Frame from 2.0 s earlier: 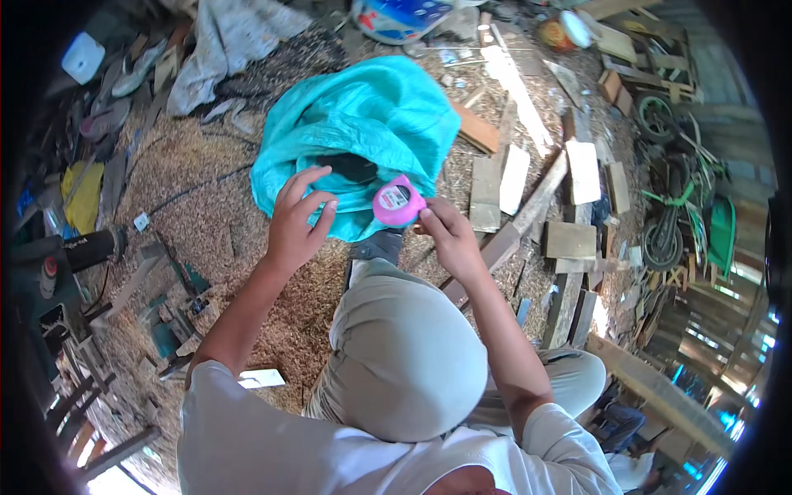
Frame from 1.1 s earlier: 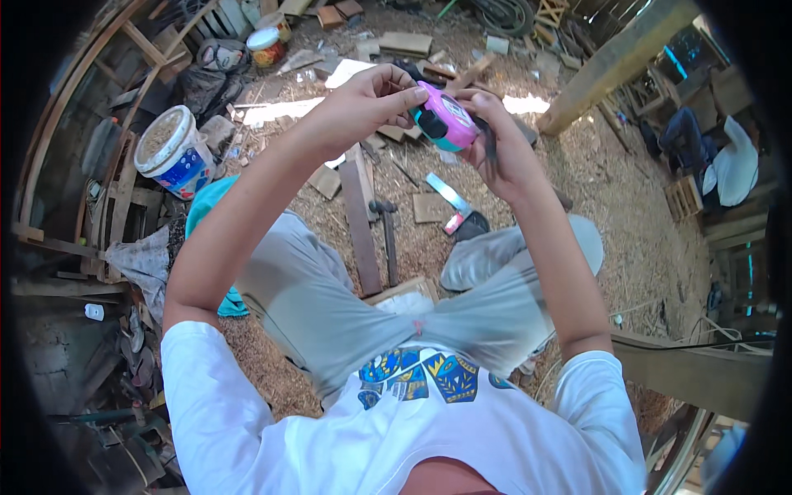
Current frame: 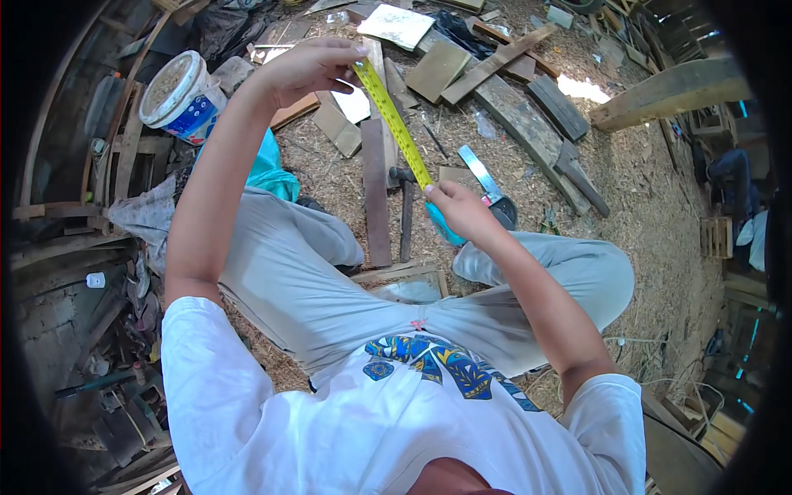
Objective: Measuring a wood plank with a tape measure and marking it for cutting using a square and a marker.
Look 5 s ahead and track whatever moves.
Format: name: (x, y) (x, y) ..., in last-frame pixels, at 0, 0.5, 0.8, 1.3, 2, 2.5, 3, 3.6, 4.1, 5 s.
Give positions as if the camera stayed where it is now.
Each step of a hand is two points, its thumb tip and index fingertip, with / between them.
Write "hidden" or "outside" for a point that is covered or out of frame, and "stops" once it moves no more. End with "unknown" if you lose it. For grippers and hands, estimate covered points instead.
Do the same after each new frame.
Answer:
pink and blue tape measure: (444, 217) (437, 177) (476, 194) (474, 173) (520, 176) (519, 167) (522, 145) (511, 142) (510, 150) (522, 158)
dark brown wood plank: (376, 193) (376, 193) (387, 192) (386, 148) (321, 62) (286, 24) (272, 24) (289, 36) (301, 45) (328, 55)
left hand: (367, 46)/(369, 59) (317, 148)/(323, 159) (397, 224)/(387, 219) (383, 146)/(388, 151) (322, 134)/(353, 74) (327, 123)/(342, 67) (337, 140)/(341, 65) (330, 115)/(342, 70) (324, 105)/(343, 76) (335, 115)/(344, 83)
right hand: (424, 185)/(426, 200) (414, 145)/(422, 159) (459, 155)/(465, 171) (462, 134)/(465, 150) (490, 141)/(500, 155) (503, 150)/(515, 158) (513, 137)/(523, 141) (517, 140)/(531, 144) (512, 148)/(525, 151) (521, 158)/(528, 156)

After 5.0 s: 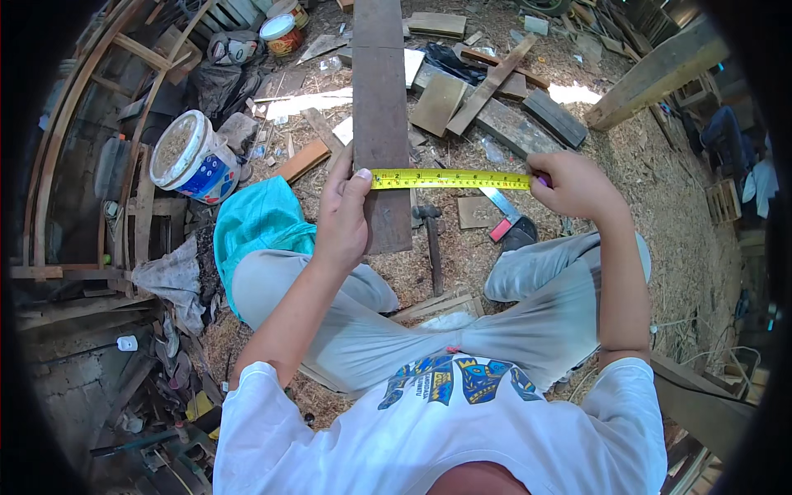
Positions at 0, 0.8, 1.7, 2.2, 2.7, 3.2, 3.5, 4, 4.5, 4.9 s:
pink and blue tape measure: (542, 183) (523, 198) (479, 178) (458, 175) (459, 183) (464, 187) (464, 189) (464, 192) (455, 194) (448, 190)
dark brown wood plank: (380, 118) (387, 118) (383, 108) (401, 107) (410, 116) (413, 127) (414, 131) (419, 136) (417, 149) (406, 149)
left hand: (367, 168)/(367, 133) (374, 170)/(374, 141) (373, 162)/(378, 134) (394, 161)/(397, 133) (391, 163)/(408, 142) (400, 166)/(410, 148) (409, 172)/(416, 153) (402, 172)/(416, 156) (405, 176)/(419, 170) (394, 172)/(409, 173)
right hand: (539, 182)/(544, 178) (521, 213)/(519, 183) (468, 192)/(474, 150) (455, 138)/(466, 124) (453, 147)/(466, 135) (456, 150)/(471, 146) (455, 152)/(468, 148) (450, 158)/(470, 165) (442, 151)/(454, 165) (434, 142)/(435, 153)

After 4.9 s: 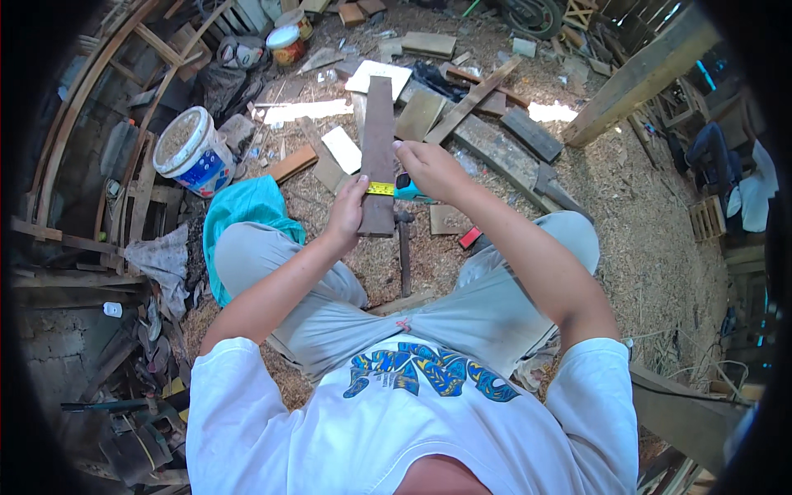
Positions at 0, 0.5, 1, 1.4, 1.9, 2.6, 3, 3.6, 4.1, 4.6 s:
pink and blue tape measure: (410, 188) (417, 149) (390, 109) (387, 171) (390, 185) (401, 188) (407, 201) (407, 199) (401, 197) (404, 184)
dark brown wood plank: (379, 153) (358, 109) (360, 80) (364, 137) (365, 143) (372, 142) stops
black marker: hidden (423, 182) (423, 182) (423, 182) (423, 182) (423, 182) (423, 182) (438, 178) (410, 196) (415, 182)
left hand: (364, 171)/(379, 174) (343, 121)/(368, 119) (347, 93)/(358, 96) (362, 167)/(366, 162) (372, 180)/(363, 171) (379, 187)/(371, 178) (375, 190)/(369, 182) (376, 189)/(368, 179) (376, 188)/(367, 181) (376, 190)/(369, 190)
right hand: (396, 143)/(400, 155) (384, 70)/(410, 103) (384, 64)/(389, 85) (378, 145)/(386, 154) (390, 165)/(396, 173) (404, 168)/(409, 170) (426, 198)/(435, 186) (440, 188)/(444, 186) (401, 203)/(406, 185) (402, 188)/(406, 175)

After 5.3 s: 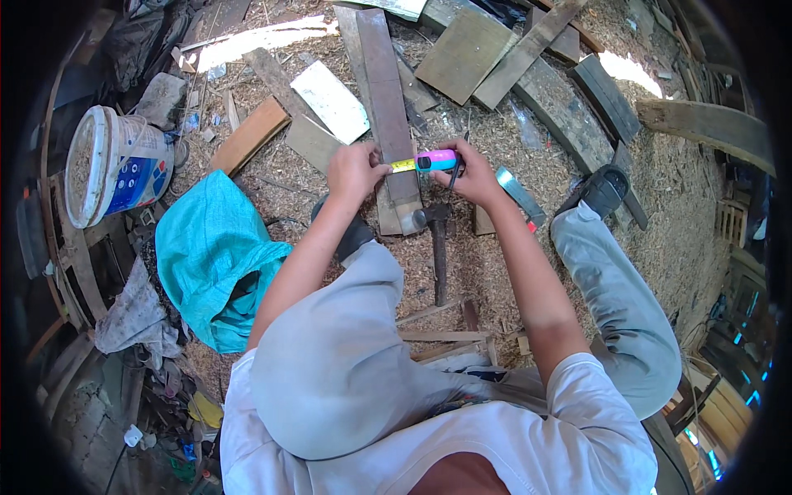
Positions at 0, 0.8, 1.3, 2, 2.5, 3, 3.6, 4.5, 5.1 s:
black marker: (455, 171) (456, 163) (453, 164) (453, 162) (483, 224) (423, 203) stops
left hand: (385, 163)/(371, 156) (377, 163)/(411, 155) (378, 164)/(413, 141) (379, 163)/(430, 162) (382, 161)/(433, 159) stops
right hand: (433, 172)/(440, 147) (433, 173)/(442, 145) (434, 174)/(441, 148) (434, 172)/(444, 144) (452, 188)/(453, 180) (403, 190)/(405, 181) (402, 185)/(411, 182) stops

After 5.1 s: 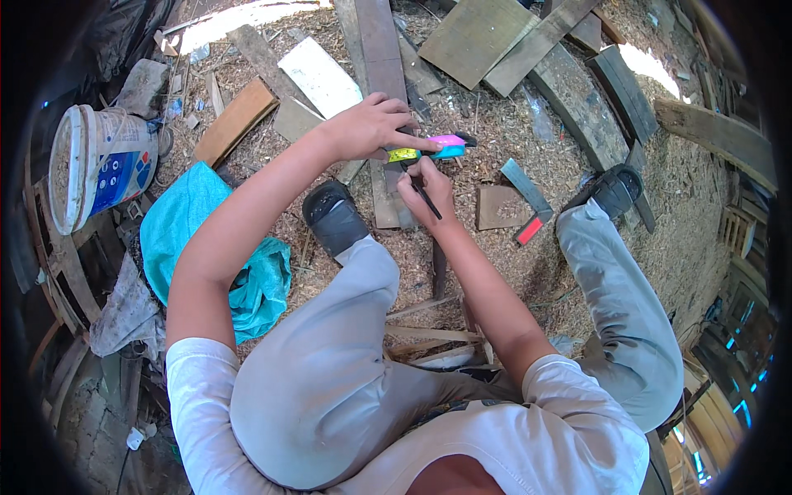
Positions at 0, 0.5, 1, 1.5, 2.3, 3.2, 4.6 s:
pink and blue tape measure: (444, 147) (442, 147) (443, 146) (444, 147) (440, 158) (448, 160) (437, 179)
black marker: (423, 194) (420, 194) (421, 193) (421, 195) (467, 167) (469, 148) (152, 216)
turquoise woven sack: (210, 251) (210, 251) (210, 251) (210, 251) (210, 251) (210, 251) (202, 267)
left hand: (382, 148)/(439, 145) (381, 150)/(438, 145) (386, 148)/(439, 146) (386, 148)/(438, 146) (379, 150)/(424, 108) (319, 162)/(310, 139) (197, 287)/(176, 276)
right hand: (403, 173)/(414, 173) (403, 173)/(413, 171) (402, 174)/(412, 171) (403, 175)/(412, 173) (437, 167)/(445, 129) (447, 123)/(450, 114) (147, 213)/(135, 211)

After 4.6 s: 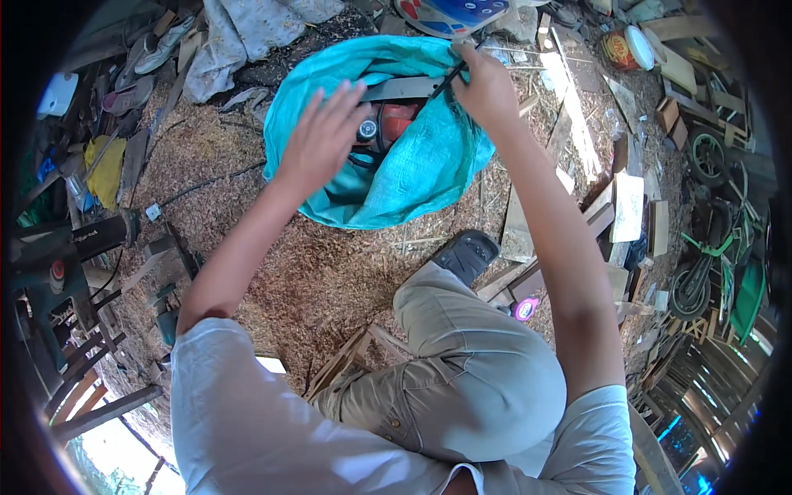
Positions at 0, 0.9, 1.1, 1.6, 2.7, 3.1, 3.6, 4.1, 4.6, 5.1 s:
dark brown wood plank: (582, 233) (582, 233) (582, 233) (582, 233) (582, 233) (579, 269) (582, 276) (645, 402) (671, 469) (650, 468)
black marker: (452, 74) (483, 137) (477, 142) (534, 203) (559, 463) (548, 450) (558, 458) (569, 488) outside outside
large metal square with black and red handle: (402, 89) (402, 89) (386, 124) outside (598, 462) (586, 439) (591, 482) outside outside outside
turquoise woven sack: (381, 139) (377, 148) (381, 146) (510, 242) stops
left hand: (348, 135)/(364, 105) (403, 108)/(408, 87) (367, 116)/(367, 94) (115, 66)/(134, 50) (523, 223)/(506, 212) (509, 271)/(499, 246) (555, 254)/(546, 251) (651, 353)/(643, 365) (673, 450)/(654, 455) (660, 443)/(648, 446)
right hand: (457, 68)/(457, 49) (467, 141)/(484, 126) (459, 134)/(475, 123) (489, 183)/(483, 156) (556, 449)/(571, 449) (540, 439)/(555, 437) (558, 449)/(566, 444) (574, 478)/(583, 474) outside outside/(563, 494)

